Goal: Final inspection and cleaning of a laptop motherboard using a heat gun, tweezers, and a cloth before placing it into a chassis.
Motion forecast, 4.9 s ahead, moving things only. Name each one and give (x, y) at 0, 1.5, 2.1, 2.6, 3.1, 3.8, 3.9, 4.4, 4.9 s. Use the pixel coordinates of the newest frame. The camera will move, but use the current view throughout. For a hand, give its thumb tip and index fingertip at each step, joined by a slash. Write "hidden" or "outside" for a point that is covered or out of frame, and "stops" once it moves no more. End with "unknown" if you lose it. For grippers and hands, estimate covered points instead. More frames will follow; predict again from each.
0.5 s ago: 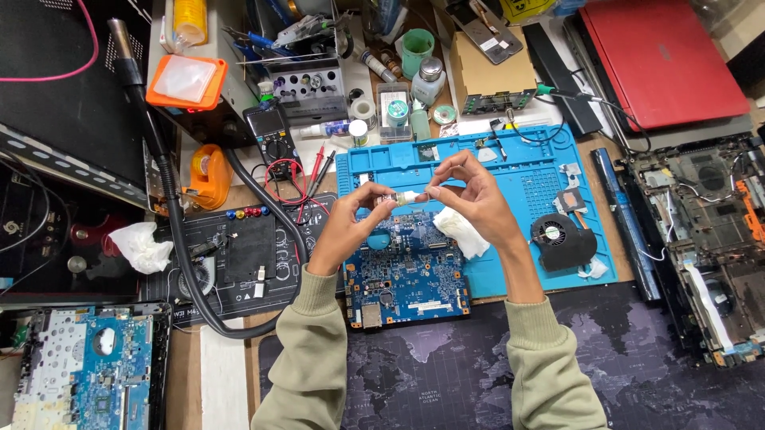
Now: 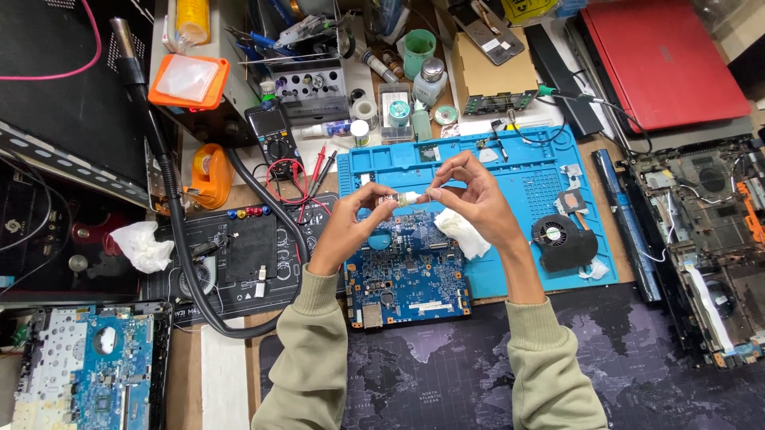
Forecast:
small white tube: (408, 197) (406, 198) (403, 198) (411, 191) (478, 159) hidden hidden hidden hidden
crumpled white cleaning cloth: (463, 233) (463, 233) (463, 233) (463, 233) (463, 233) (463, 233) (463, 233) (500, 204) (509, 204)
left hand: (393, 206)/(397, 194) (393, 207)/(396, 195) (388, 202)/(397, 201) (397, 197)/(405, 199) (337, 178)/(344, 181) (338, 182)/(346, 183) (335, 178)/(345, 182) (340, 185)/(348, 187) (363, 279)/(356, 262)
right hand: (431, 193)/(436, 176) (428, 196)/(429, 179) (418, 193)/(417, 177) (405, 198)/(407, 183) (468, 157)/(475, 145) (432, 134)/(461, 85) (438, 165)/(452, 143) (490, 211)/(498, 196) (459, 234)/(455, 225)

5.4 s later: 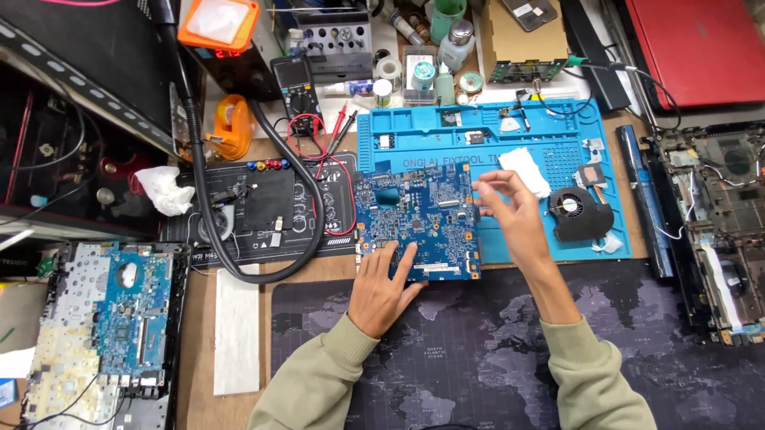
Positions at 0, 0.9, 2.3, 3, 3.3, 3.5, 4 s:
blue laptop motherboard: (417, 223) (314, 206) (604, 191) (745, 194) (745, 193) (750, 192) outside
left hand: (423, 283)/(416, 245) (310, 265)/(307, 252) (481, 258)/(489, 224) (479, 244)/(487, 231) (497, 236)/(507, 228) (519, 226)/(527, 221) (453, 206)/(463, 202)
right hand: (482, 186)/(481, 178) (399, 199)/(406, 201) (653, 255)/(665, 239) (753, 257)/outside (753, 250)/outside (760, 250)/outside outside

